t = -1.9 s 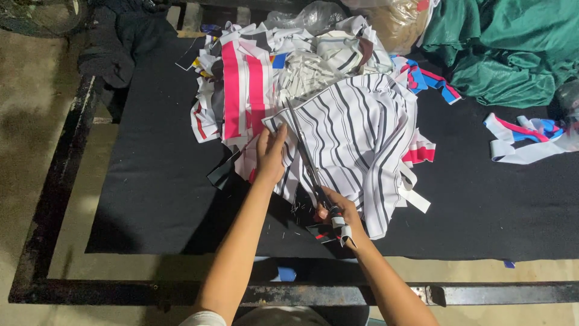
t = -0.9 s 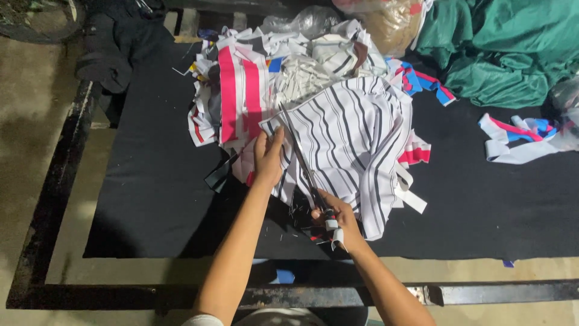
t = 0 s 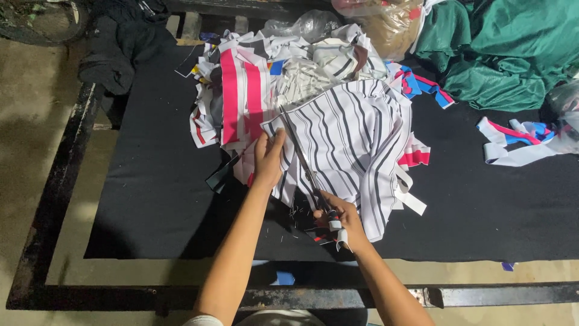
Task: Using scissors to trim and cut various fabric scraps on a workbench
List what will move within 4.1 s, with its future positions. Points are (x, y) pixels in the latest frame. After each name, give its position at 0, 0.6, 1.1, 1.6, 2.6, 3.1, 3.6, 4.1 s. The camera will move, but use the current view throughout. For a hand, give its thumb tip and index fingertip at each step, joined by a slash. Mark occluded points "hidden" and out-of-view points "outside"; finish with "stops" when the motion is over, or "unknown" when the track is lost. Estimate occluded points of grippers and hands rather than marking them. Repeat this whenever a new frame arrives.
left hand: (283, 130)/(276, 126) (285, 133)/(280, 131) (289, 131)/(288, 133) (291, 133)/(289, 138) (288, 132)/(287, 131) stops
right hand: (311, 211)/(309, 202) (313, 214)/(311, 208) (315, 210)/(311, 196) (314, 207)/(308, 196) (309, 203)/(306, 195) stops

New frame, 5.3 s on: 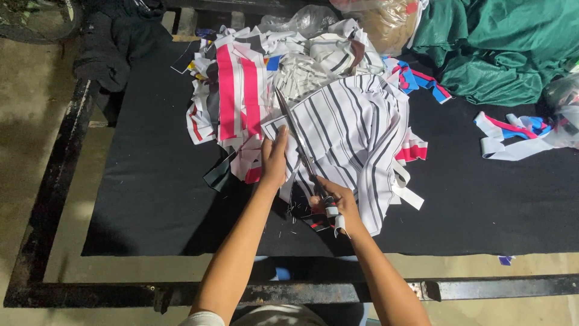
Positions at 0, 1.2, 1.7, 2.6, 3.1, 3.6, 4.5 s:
large metal scissors: (313, 177) (400, 173) (398, 172) (398, 176) stops
white strip with black stripes: (289, 160) (284, 164) (284, 164) (304, 171) (279, 152) (296, 155) (319, 180)
left hand: (284, 137)/(281, 132) (288, 131)/(288, 127) (292, 135)/(292, 137) (294, 134)/(292, 131) (235, 111)/(222, 96) (239, 114)/(212, 94) (321, 158)/(318, 167)
right hand: (311, 198)/(309, 190) (392, 193)/(407, 178) (382, 197)/(394, 175) (303, 209)/(306, 208) (321, 200)/(326, 190) (345, 187)/(337, 181) (327, 196)/(329, 182)

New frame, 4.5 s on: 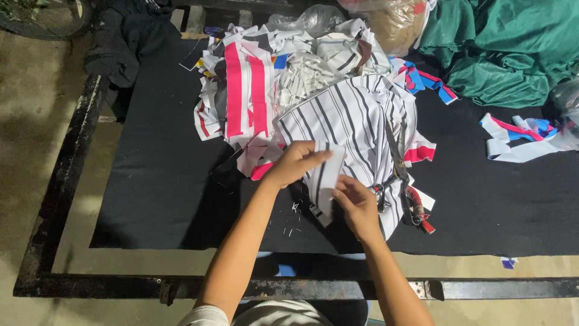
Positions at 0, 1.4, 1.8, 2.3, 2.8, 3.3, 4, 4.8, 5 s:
white strip with black stripes: (324, 177) (327, 168) (315, 155) (312, 159) (302, 162) (269, 143) (259, 62) (253, 83) (253, 83)
pink and white fabric strip: (257, 161) (257, 161) (257, 161) (257, 161) (257, 161) (257, 161) (257, 161) (263, 172) (269, 199)
left hand: (326, 155)/(324, 164) (305, 127)/(300, 143) (289, 132)/(296, 132) (295, 145)/(300, 154) (278, 124)/(282, 137) (265, 109)/(253, 130) (257, 81)/(249, 89) (251, 138)/(254, 141) (268, 127)/(274, 137)
right hand: (332, 193)/(334, 179) (328, 198)/(333, 203) (322, 198)/(327, 202) (321, 204)/(324, 191) (320, 212)/(322, 203) (321, 200)/(325, 176) (317, 208)/(321, 178) (314, 212)/(314, 185) (313, 211)/(314, 184)

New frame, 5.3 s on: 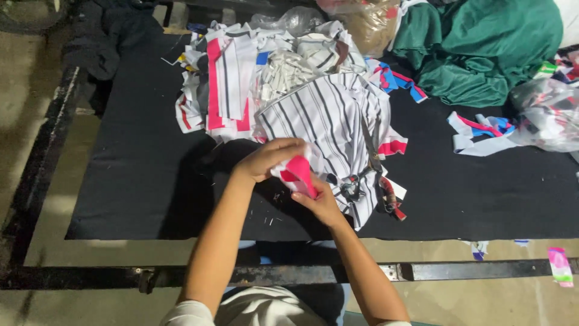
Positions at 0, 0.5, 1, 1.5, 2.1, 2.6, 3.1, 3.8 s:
pink and white fabric strip: (298, 175) (308, 160) (292, 142) (294, 147) (292, 159) (296, 152) (296, 157) (312, 129)
left hand: (304, 145)/(308, 148) (255, 130)/(256, 131) (301, 161)/(294, 158) (300, 158)/(293, 145) (303, 159)/(306, 159) (303, 163)/(299, 141) (301, 161)/(289, 132) (305, 161)/(293, 144)
right hand: (292, 197)/(296, 186) (329, 170)/(332, 170) (305, 139)/(323, 110) (317, 143)/(323, 119) (309, 143)/(321, 131) (305, 152)/(314, 136) (300, 154)/(301, 149) (328, 112)/(326, 107)

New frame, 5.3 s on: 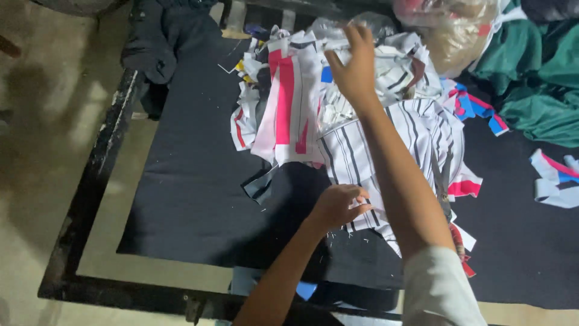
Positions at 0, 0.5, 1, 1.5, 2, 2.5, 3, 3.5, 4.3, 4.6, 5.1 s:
large metal scissors: (444, 205) (444, 205) (462, 207) (458, 204) (490, 212) (538, 219) (502, 225) (482, 224) outside stops
large white striped fabric: (398, 158) (398, 158) (414, 180) (415, 174) (410, 184) (414, 194) (397, 173) (381, 156) (395, 171) (424, 190) (475, 210)
left hand: (372, 205)/(366, 195) (365, 203)/(369, 179) (378, 219)/(381, 202) (370, 202)/(373, 200) (330, 166)/(332, 161) (373, 215)/(375, 204) (365, 200)/(362, 192) (319, 160)/(319, 152) (373, 202)/(365, 174) (346, 198)/(357, 180) (311, 166)/(342, 148)
right hand: (332, 47)/(342, 23) (409, 194)/(428, 176) (438, 188)/(447, 185) (430, 188)/(447, 196) (453, 189)/(469, 198) (501, 198)/(501, 201) (479, 196)/(472, 197) (447, 203)/(454, 195) (386, 207)/(386, 191) (556, 200)/(541, 195) outside

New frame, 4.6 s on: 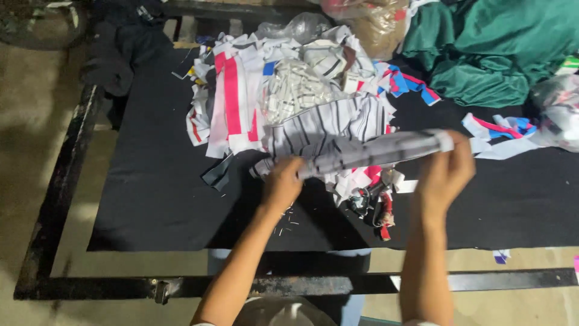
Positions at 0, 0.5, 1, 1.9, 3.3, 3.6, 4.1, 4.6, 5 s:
large white striped fabric: (335, 145) (362, 149) (346, 34) (310, 106) (314, 111) (313, 111) (316, 111) (316, 109) (311, 110)
left hand: (297, 177)/(303, 158) (245, 144)/(269, 123) (249, 60)/(272, 37) (270, 175)/(278, 164) (256, 145)/(253, 139) (273, 152)/(256, 132) (255, 143)/(245, 126) (271, 152)/(253, 131) (272, 159)/(254, 132)
right hand: (443, 137)/(434, 136) (481, 125)/(491, 120) (506, 6)/(503, 11) (400, 158)/(403, 148) (363, 165)/(368, 157) (363, 165)/(368, 158) (384, 163)/(393, 156) (394, 159)/(394, 159) (388, 149)/(389, 146)

